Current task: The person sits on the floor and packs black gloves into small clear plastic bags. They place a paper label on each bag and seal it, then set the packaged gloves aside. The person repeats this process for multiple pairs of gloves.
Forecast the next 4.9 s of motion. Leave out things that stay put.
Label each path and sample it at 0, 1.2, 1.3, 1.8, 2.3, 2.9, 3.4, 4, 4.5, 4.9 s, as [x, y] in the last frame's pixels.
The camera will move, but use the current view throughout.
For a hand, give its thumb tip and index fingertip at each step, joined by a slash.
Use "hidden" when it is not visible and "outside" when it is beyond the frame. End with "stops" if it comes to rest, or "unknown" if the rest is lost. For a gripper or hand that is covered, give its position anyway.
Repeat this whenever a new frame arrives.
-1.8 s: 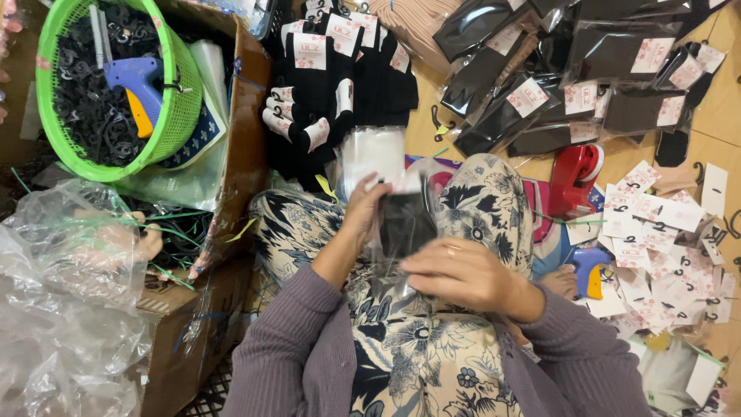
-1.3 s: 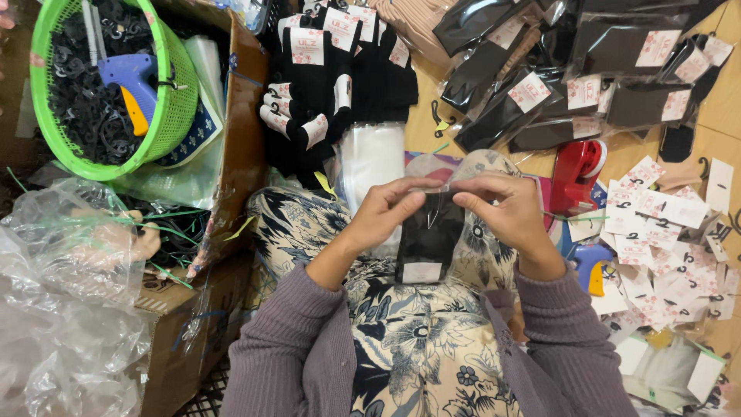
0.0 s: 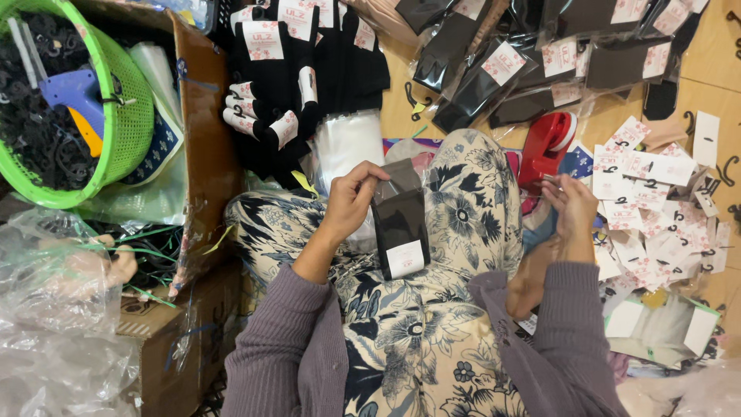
black glove pair with label: [308, 98] [308, 98] [308, 98] [366, 47] [412, 187] [394, 216] [404, 231] [380, 199] [389, 162] [402, 256]
clear plastic bag: hidden hidden [359, 179] [353, 180] [307, 138] [367, 126] [408, 237] [390, 224] [399, 164] [385, 255]
left hand: [374, 178]/[388, 178] [351, 186]/[323, 165] [340, 182]/[316, 159] [357, 188]/[353, 190] [307, 144]/[310, 149] [393, 215]/[394, 182] [367, 219]/[388, 183] [397, 220]/[389, 174] [375, 219]/[424, 234] [374, 189]/[370, 161]
right hand: [560, 175]/[558, 175] [408, 80]/[398, 50] [357, 88]/[333, 60] [371, 61]/[377, 45] [411, 186]/[430, 153] [401, 198]/[413, 152] [417, 188]/[400, 202] [401, 197]/[409, 209] [409, 184]/[406, 190] [441, 277]/[420, 264]

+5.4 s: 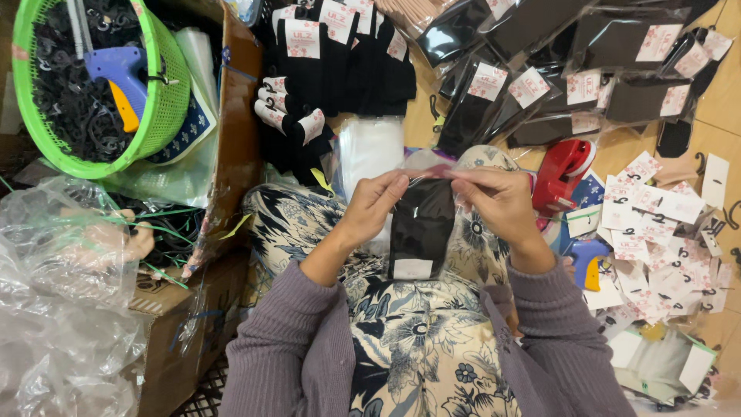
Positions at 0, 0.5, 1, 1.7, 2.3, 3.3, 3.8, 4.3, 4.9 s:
black glove pair with label: [420, 229] [416, 235] [422, 237] [506, 40] hidden hidden hidden hidden hidden
clear plastic bag: [421, 220] [415, 225] [422, 228] [506, 40] hidden hidden hidden hidden hidden
black glove pair with label: hidden hidden hidden hidden hidden [429, 135] [430, 195] [398, 202] [417, 241]
clear plastic bag: hidden hidden hidden hidden hidden [373, 173] [338, 136] [326, 123] [364, 166]
left hand: [410, 175]/[432, 170] [388, 173]/[402, 178] [396, 179]/[411, 181] [333, 157]/[322, 138] [370, 183]/[353, 175] [368, 172]/[366, 176] [317, 137]/[319, 147] [383, 158]/[372, 132] [410, 210]/[423, 186]
right hand: [451, 183]/[450, 173] [563, 187]/[576, 185] [538, 201]/[535, 203] [479, 74]/[521, 61] [294, 137]/[302, 104] [424, 118]/[438, 96] [425, 185]/[435, 162] [404, 187]/[412, 168] [423, 186]/[418, 183]

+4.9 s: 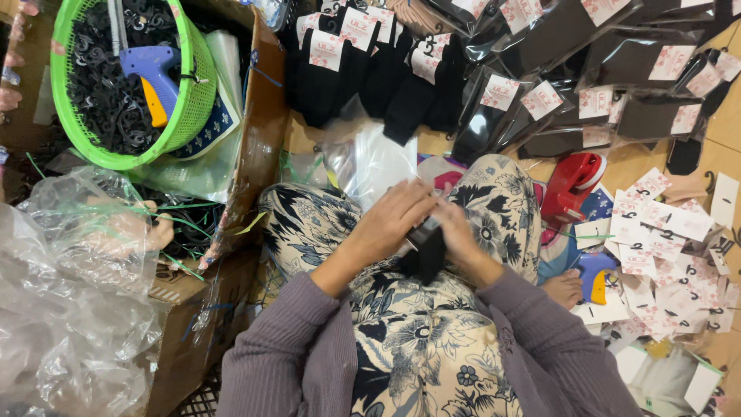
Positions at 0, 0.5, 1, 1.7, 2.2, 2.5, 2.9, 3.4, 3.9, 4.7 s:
black glove pair with label: [425, 249] [397, 174] [419, 173] [443, 247] [443, 230] [441, 231] [435, 227] [445, 228] [573, 40] hidden
clear plastic bag: [376, 174] [400, 229] [422, 193] [443, 247] [444, 222] [442, 223] [434, 218] [446, 222] [573, 40] hidden
black glove pair with label: [413, 95] [413, 95] [413, 95] [413, 95] [413, 95] [413, 95] [413, 95] [413, 95] [413, 95] [472, 85]
left hand: [420, 218]/[435, 196] [412, 218]/[404, 173] [421, 204]/[442, 190] [423, 203]/[441, 181] [437, 175]/[457, 168] [420, 181]/[437, 179] [409, 177]/[424, 177] [426, 191]/[443, 190] [384, 189]/[363, 172] [387, 173]/[394, 179]
right hand: [432, 196]/[427, 192] [426, 214]/[425, 224] [433, 176]/[433, 187] [456, 247]/[452, 242] [474, 182]/[476, 174] [515, 182]/[512, 176] [581, 218]/[579, 216] [496, 194]/[514, 165] [571, 66]/[620, 43] [465, 92]/[483, 93]

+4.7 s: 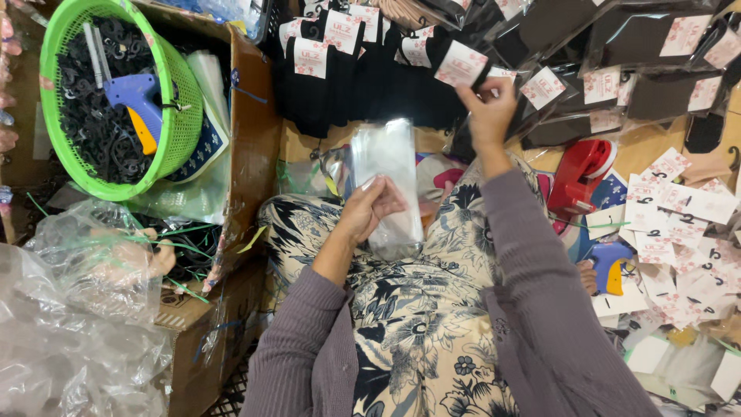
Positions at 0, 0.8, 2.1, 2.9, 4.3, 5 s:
black glove pair with label: [465, 81] [446, 217] [408, 202] [425, 214] [425, 236] [435, 237]
clear plastic bag: [386, 183] [320, 159] [413, 252] [430, 212] [421, 225] [432, 229]
left hand: [383, 179]/[390, 185] [356, 170]/[368, 151] [428, 240]/[418, 183] [384, 206]/[437, 227] [401, 178]/[413, 181] [419, 191]/[432, 193]
right hand: [459, 87]/[478, 87] [445, 205]/[455, 195] [421, 246]/[424, 247] [436, 241]/[438, 250] [585, 188]/[593, 185] [530, 183]/[533, 171]

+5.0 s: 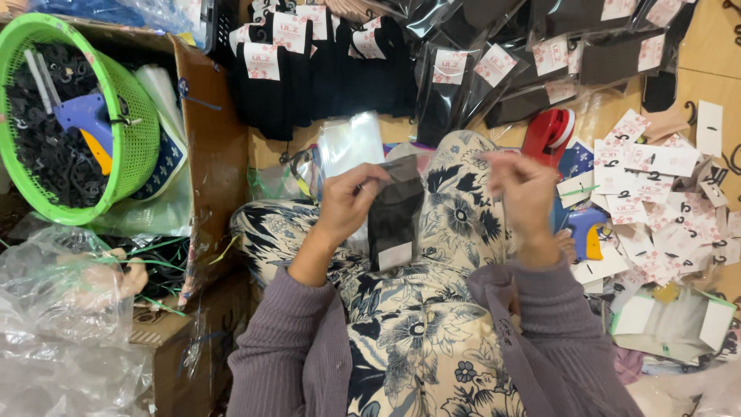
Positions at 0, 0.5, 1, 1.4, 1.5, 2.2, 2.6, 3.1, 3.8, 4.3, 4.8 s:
black glove pair with label: [395, 220] [443, 6] hidden hidden hidden hidden hidden hidden hidden hidden hidden
clear plastic bag: [395, 213] [443, 6] hidden hidden hidden hidden hidden hidden hidden hidden hidden
black glove pair with label: [376, 70] [376, 70] [381, 66] [491, 206] [493, 207] [434, 210] [407, 218] [431, 199] [370, 198] [366, 169] [366, 210]
clear plastic bag: hidden hidden [357, 178] [354, 175] [359, 177] [342, 152] [292, 102] [383, 114] [385, 226] [383, 176] [369, 227]
left hand: [378, 178]/[389, 178] [346, 163]/[334, 144] [337, 186]/[323, 173] [339, 170]/[333, 177] [346, 171]/[343, 177] [354, 155]/[353, 153] [391, 191]/[382, 163] [394, 207]/[387, 183] [389, 241]/[369, 155] [376, 241]/[399, 217] [368, 177]/[367, 171]
right hand: [488, 159]/[490, 147] [456, 48]/[470, 38] [388, 75]/[405, 42] [504, 196]/[498, 166] [507, 201]/[502, 176] [436, 207]/[473, 170] [411, 195]/[420, 173] [417, 182]/[427, 170] [396, 218]/[402, 228] [396, 173]/[399, 176] [380, 297]/[377, 296]

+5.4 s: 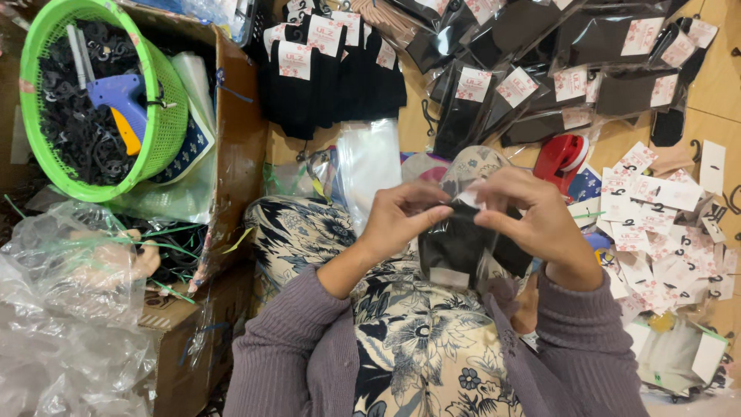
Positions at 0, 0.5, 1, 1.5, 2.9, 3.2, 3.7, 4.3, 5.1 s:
black glove pair with label: [454, 243] [449, 247] [450, 236] [456, 234] [705, 80] stops
clear plastic bag: [454, 232] [451, 233] [450, 225] [459, 225] [702, 84] stops
black glove pair with label: [507, 246] [507, 246] [507, 246] [507, 246] [472, 192] [465, 227] [443, 244] [449, 222] [441, 207]
clear plastic bag: hidden hidden hidden hidden [381, 179] [338, 137] [398, 127] [410, 130] [430, 230]
left hand: [454, 214]/[452, 191] [429, 191]/[445, 192] [416, 189]/[439, 189] [427, 201]/[448, 198] [379, 158]/[386, 167] [348, 140]/[345, 149] [441, 221]/[444, 175] [436, 229]/[438, 207] [444, 235]/[430, 160]
right hand: [474, 214]/[476, 179] [490, 188]/[489, 182] [565, 198]/[565, 200] [489, 199]/[499, 181] [477, 185]/[482, 167] [463, 222]/[476, 200] [440, 206]/[447, 184] [449, 206]/[455, 185] [444, 213]/[444, 220]

